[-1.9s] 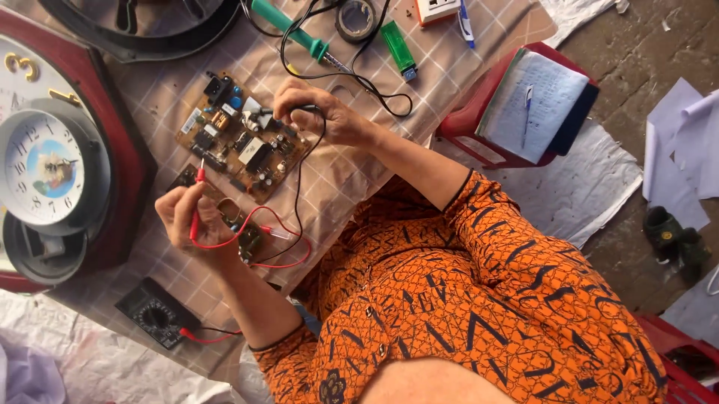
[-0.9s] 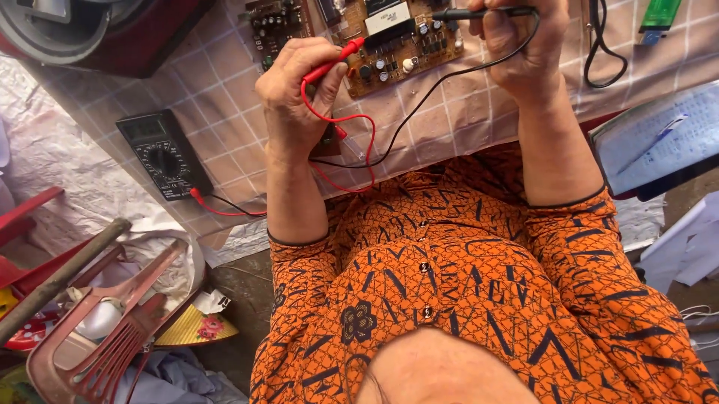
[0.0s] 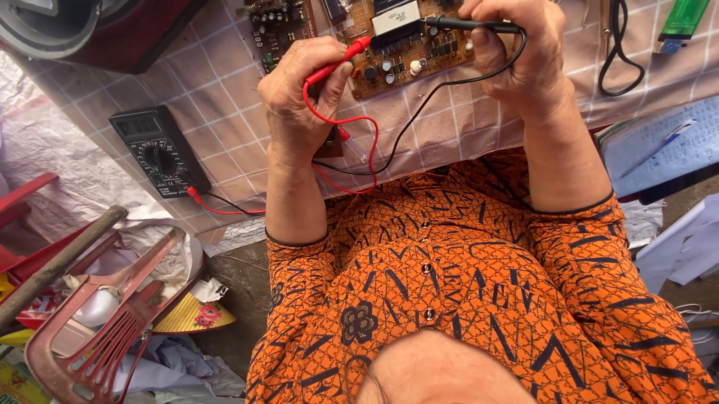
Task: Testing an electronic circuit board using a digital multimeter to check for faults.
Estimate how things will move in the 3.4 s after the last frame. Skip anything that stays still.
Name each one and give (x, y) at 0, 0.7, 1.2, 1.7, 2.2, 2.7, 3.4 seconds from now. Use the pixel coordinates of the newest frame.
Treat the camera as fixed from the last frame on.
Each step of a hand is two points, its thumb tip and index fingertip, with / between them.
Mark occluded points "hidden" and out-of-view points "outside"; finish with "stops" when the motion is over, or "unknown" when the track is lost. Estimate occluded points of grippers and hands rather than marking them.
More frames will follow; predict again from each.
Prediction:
red multimeter probe: (337, 61) (337, 61) (282, 89) (301, 134) (323, 145) (343, 151) (346, 134)
black multimeter probe: (472, 25) (470, 21) (480, 41) (389, 122) (413, 110) (413, 107) (516, 113)
clear tester screwdriver with red cap: (345, 137) (345, 137) (345, 137) (345, 137) (345, 137) (394, 124) (465, 105)
left hand: (348, 60)/(344, 55) (349, 62)/(345, 53) (287, 88)/(282, 80) (306, 134)/(303, 131) (326, 150)/(323, 144) (342, 153)/(345, 149) (336, 132)/(340, 130)
right hand: (476, 24)/(479, 16) (479, 20)/(481, 11) (484, 41)/(492, 35) (395, 123)/(393, 127) (415, 136)/(413, 142) (400, 142)/(410, 127) (500, 124)/(510, 120)

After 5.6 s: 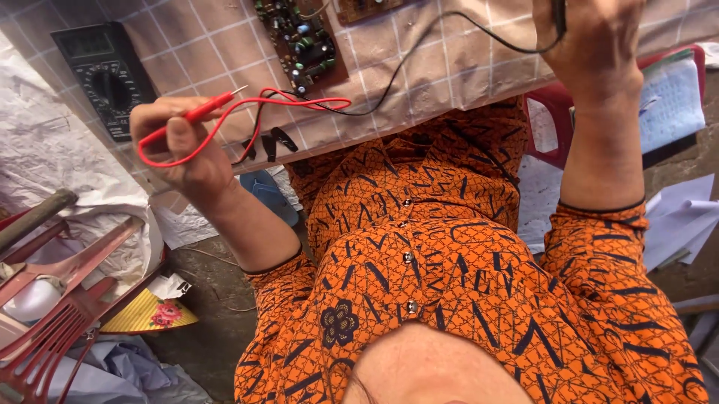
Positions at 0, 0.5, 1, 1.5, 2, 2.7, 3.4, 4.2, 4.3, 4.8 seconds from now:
red multimeter probe: (193, 116) (232, 70) (295, 114) (256, 112) (258, 115) (256, 107) (258, 106) (255, 111) (252, 112) (261, 109)
black multimeter probe: hidden (422, 57) (387, 82) (401, 75) (392, 86) (393, 68) stops
left hand: (176, 118)/(178, 116) (239, 64)/(240, 67) (305, 113)/(302, 111) (256, 108)/(260, 113) (262, 107)/(264, 111) (265, 100)/(260, 103) (264, 101)/(262, 103) (261, 105)/(259, 109) (260, 106)/(258, 109) (269, 106)/(264, 109)

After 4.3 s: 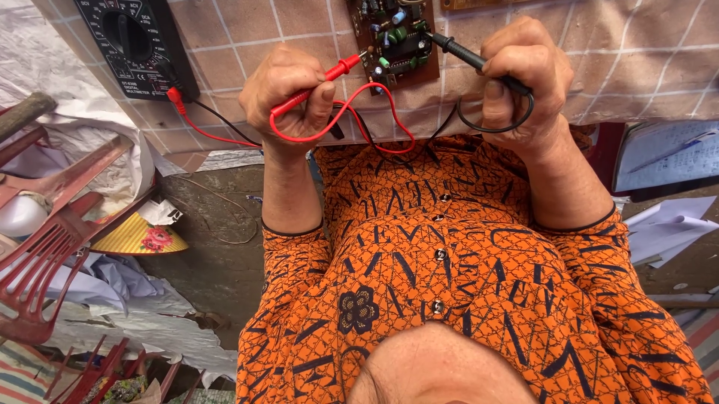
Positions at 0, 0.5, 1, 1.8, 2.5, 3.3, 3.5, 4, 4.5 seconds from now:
red multimeter probe: (318, 84) (328, 83) (330, 83) (327, 76) (329, 75) (343, 21) outside (315, 30) (317, 68)
black multimeter probe: (479, 63) (477, 63) (478, 67) (473, 66) (477, 68) (422, 82) (408, 65) (450, 50) (447, 64)
left hand: (329, 79)/(323, 82) (339, 81)/(329, 83) (340, 77)/(338, 76) (344, 72)/(332, 73) (343, 73)/(321, 64) (365, 16)/(338, 5) (333, 1)/outside (330, 32)/(326, 12) (334, 60)/(317, 57)
right hand: (495, 77)/(489, 70) (493, 78)/(491, 71) (492, 82)/(485, 72) (483, 83)/(481, 75) (488, 86)/(490, 78) (438, 104)/(452, 82) (430, 76)/(434, 66) (453, 86)/(470, 58) (469, 85)/(468, 75)

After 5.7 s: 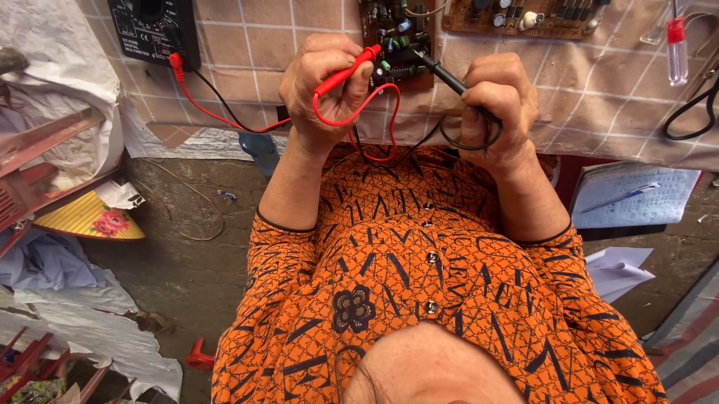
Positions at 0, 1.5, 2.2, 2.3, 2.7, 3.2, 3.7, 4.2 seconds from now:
red multimeter probe: (348, 71) (348, 59) (352, 64) (352, 64) (354, 65) (351, 80) (357, 75) (361, 80)
black multimeter probe: (457, 85) (466, 74) (469, 74) (469, 74) (469, 75) (472, 85) (468, 84) (469, 80)
left hand: (363, 62)/(349, 64) (362, 57)/(348, 44) (369, 61)/(354, 53) (369, 62)/(355, 54) (370, 61)/(357, 55) (367, 72)/(354, 73) (378, 68)/(365, 67) (379, 73)/(366, 74)
right hand: (474, 102)/(468, 98) (479, 85)/(475, 85) (483, 83)/(478, 84) (483, 83)/(479, 84) (483, 85)/(477, 85) (489, 91)/(483, 94) (483, 88)/(478, 91) (482, 86)/(479, 88)

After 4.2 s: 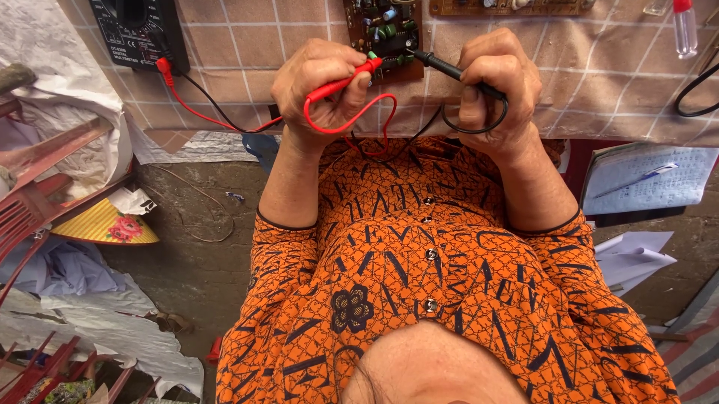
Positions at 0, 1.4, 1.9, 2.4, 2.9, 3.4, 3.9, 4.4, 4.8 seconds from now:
red multimeter probe: (345, 80) (352, 82) (343, 85) (336, 90) (354, 88) (343, 87) (327, 68) stops
left hand: (362, 72)/(350, 73) (371, 71)/(356, 75) (359, 74)/(345, 78) (357, 77)/(343, 82) (373, 75)/(359, 82) (360, 73)/(347, 78) (340, 56)/(331, 59) stops

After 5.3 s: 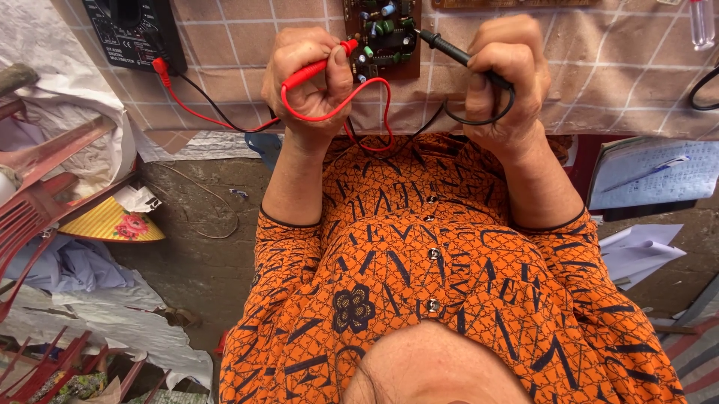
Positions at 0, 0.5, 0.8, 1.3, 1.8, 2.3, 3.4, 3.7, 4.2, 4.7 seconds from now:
red multimeter probe: (320, 64) (320, 62) (325, 64) (326, 60) (330, 65) (328, 62) (327, 56) (326, 60) (334, 58) (332, 58)

